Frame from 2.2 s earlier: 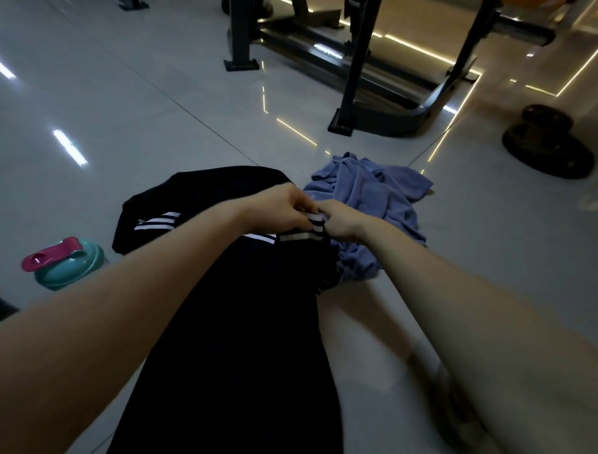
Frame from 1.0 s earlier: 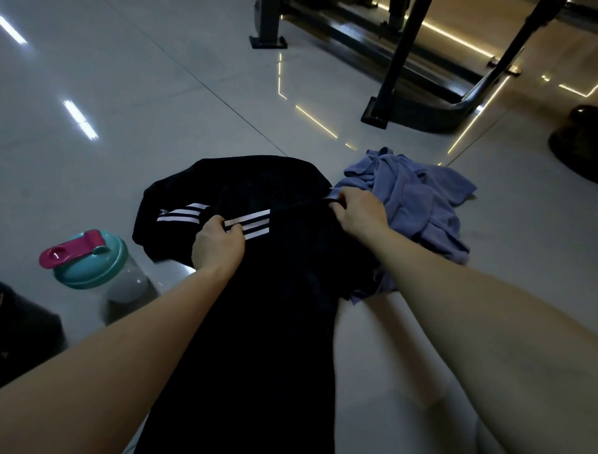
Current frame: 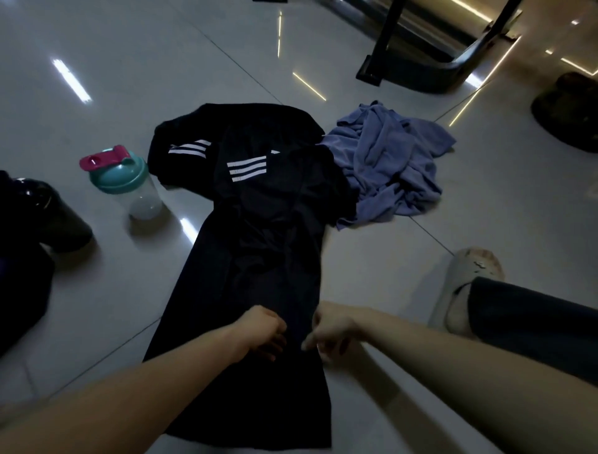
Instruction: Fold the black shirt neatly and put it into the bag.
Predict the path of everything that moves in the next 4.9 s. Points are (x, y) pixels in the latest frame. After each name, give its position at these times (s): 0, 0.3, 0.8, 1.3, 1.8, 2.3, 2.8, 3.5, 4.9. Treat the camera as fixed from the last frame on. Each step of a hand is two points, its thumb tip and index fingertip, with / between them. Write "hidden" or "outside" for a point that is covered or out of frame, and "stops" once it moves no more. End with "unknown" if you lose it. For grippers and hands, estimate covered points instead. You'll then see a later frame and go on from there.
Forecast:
black sports shirt with white stripes: (262, 271) (258, 279) (259, 281) (258, 276) (257, 276) (254, 277) (249, 278) (252, 276) (250, 285)
left hand: (280, 327)/(286, 330) (286, 332)/(289, 344) (293, 340)/(292, 353) (304, 344)/(295, 356) (283, 385)/(271, 389) (272, 404)/(261, 402) (263, 354)/(266, 365) (268, 441)/(269, 444) (257, 434)/outside
right hand: (305, 349)/(320, 344) (305, 396)/(307, 394) (302, 393)/(322, 391) (283, 426)/(284, 403) (316, 371)/(322, 393) (308, 357)/(313, 355) (294, 352)/(293, 339) (293, 345)/(288, 344) (290, 343)/(277, 325)

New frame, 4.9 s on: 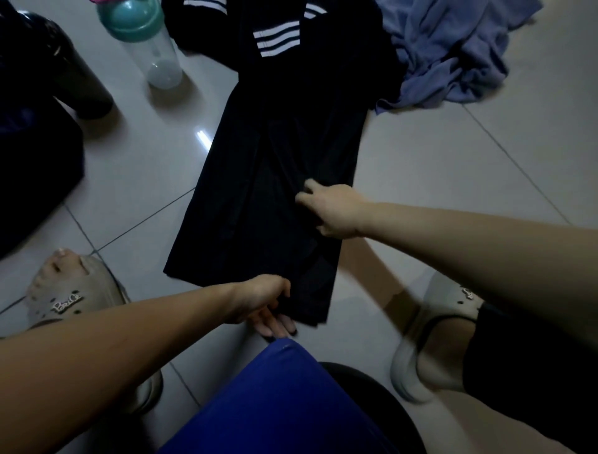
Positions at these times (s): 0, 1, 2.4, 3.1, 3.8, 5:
black sports shirt with white stripes: (280, 164) (279, 168) (303, 221) (297, 174) (295, 172) (293, 188)
left hand: (287, 292)/(290, 317) (208, 256)/(185, 246) (228, 291)/(222, 295) (246, 170)/(242, 175) (237, 179)/(227, 196) (228, 253)/(206, 258)
right hand: (319, 221)/(306, 205) (304, 297)/(318, 290) (379, 265)/(376, 279) (356, 176)/(358, 183) (356, 185)/(373, 195) (355, 245)/(371, 254)

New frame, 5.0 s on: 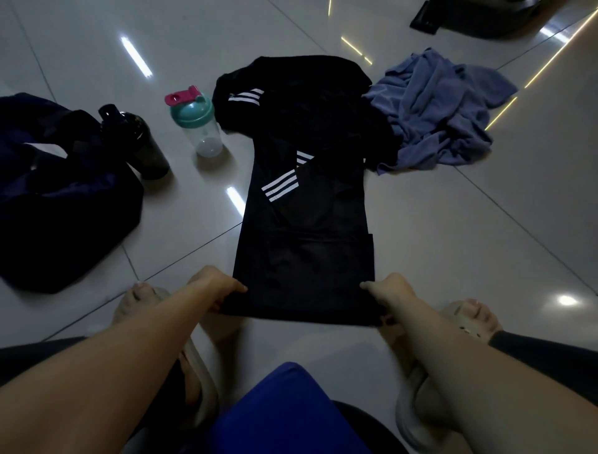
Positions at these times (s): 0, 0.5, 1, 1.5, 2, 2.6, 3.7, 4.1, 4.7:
black sports shirt with white stripes: (305, 234) (305, 233) (306, 224) (296, 285) (297, 254) (299, 248) (303, 247) stops
left hand: (247, 289)/(228, 292) (238, 299)/(232, 299) (226, 260)/(228, 262) (208, 291)/(204, 294) (225, 230)/(229, 230) (246, 213)/(246, 209) (271, 227)/(254, 206) (279, 225)/(261, 201) (286, 226)/(264, 200)
right hand: (359, 286)/(375, 295) (363, 292)/(367, 295) (383, 257)/(374, 259) (390, 270)/(389, 281) (377, 234)/(360, 226) (358, 213)/(355, 208) (347, 203)/(359, 212) (341, 212)/(342, 195) (345, 219)/(373, 206)

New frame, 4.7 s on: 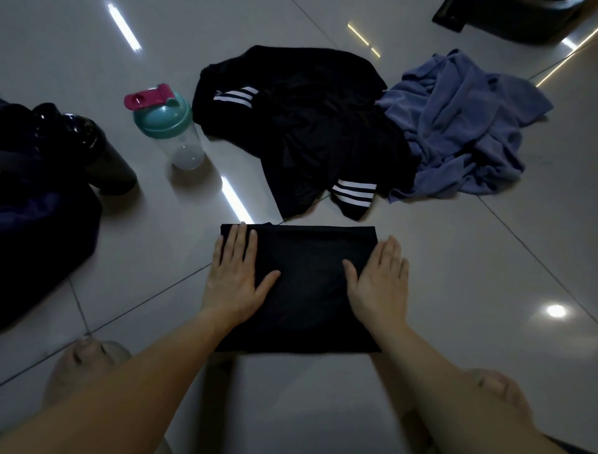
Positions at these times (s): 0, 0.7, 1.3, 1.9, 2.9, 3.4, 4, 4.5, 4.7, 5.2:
black sports shirt with white stripes: (299, 290) (301, 286) (291, 285) (289, 282) (307, 305) (320, 299) (321, 294) (311, 289) (311, 293) (321, 293)
left hand: (277, 267)/(251, 230) (260, 244)/(250, 221) (239, 259)/(230, 253) (204, 273)/(197, 275) (304, 219)/(297, 218) (317, 242)/(324, 228) (326, 255)/(323, 230) (331, 342)/(308, 275) (323, 351)/(307, 285) (299, 260)/(273, 228)
right hand: (350, 260)/(383, 242) (334, 253)/(348, 218) (312, 265)/(312, 253) (254, 344)/(251, 336) (340, 350)/(330, 343) (346, 331)/(351, 335) (373, 313)/(384, 323) (338, 323)/(343, 285) (340, 324)/(342, 285) (327, 258)/(351, 245)

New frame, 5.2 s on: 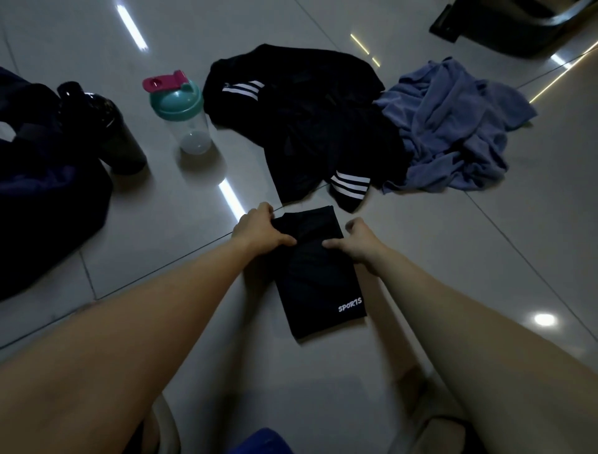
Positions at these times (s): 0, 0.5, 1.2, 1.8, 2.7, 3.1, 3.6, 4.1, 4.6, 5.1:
black sports shirt with white stripes: (316, 273) (310, 257) (299, 277) (295, 299) (299, 274) (306, 278) (285, 281) (283, 284) (283, 247) (226, 167)
left hand: (297, 241)/(273, 212) (290, 224)/(293, 214) (269, 308)/(279, 293) (271, 319)/(269, 318) (287, 256)/(283, 240) (315, 284)/(301, 242) (284, 275)/(259, 243) (297, 278)/(284, 276) (288, 238)/(288, 229) (220, 203)/(215, 171)
right hand: (322, 241)/(345, 231) (322, 231)/(321, 223) (325, 311)/(327, 299) (317, 316)/(321, 302) (324, 250)/(335, 268) (318, 258)/(323, 236) (304, 282)/(312, 254) (294, 288)/(309, 279) (296, 234)/(287, 230) (221, 123)/(249, 86)

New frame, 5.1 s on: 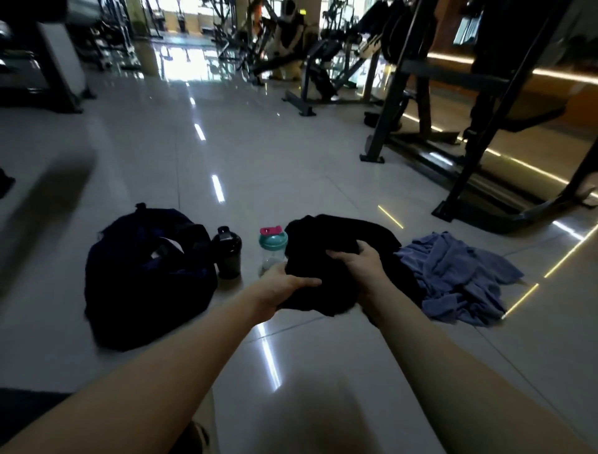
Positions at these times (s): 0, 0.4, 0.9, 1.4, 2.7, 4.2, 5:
black sports shirt with white stripes: (322, 271) (283, 221) (241, 245) (224, 267) (225, 308) (163, 358) (155, 390)
navy duffel bag: (149, 277) (149, 277) (149, 277) (154, 286) (177, 348) (157, 369) (160, 370)
left hand: (320, 285)/(315, 274) (281, 234)/(267, 226) (194, 244)/(183, 246) (182, 318)/(171, 319) (177, 361)/(173, 367) (37, 421)/(35, 397) (71, 384)/(68, 386)
right hand: (326, 254)/(336, 242) (293, 210)/(299, 196) (253, 240)/(252, 227) (224, 257)/(224, 242) (213, 293)/(217, 273) (166, 349)/(163, 335) (113, 394)/(113, 391)

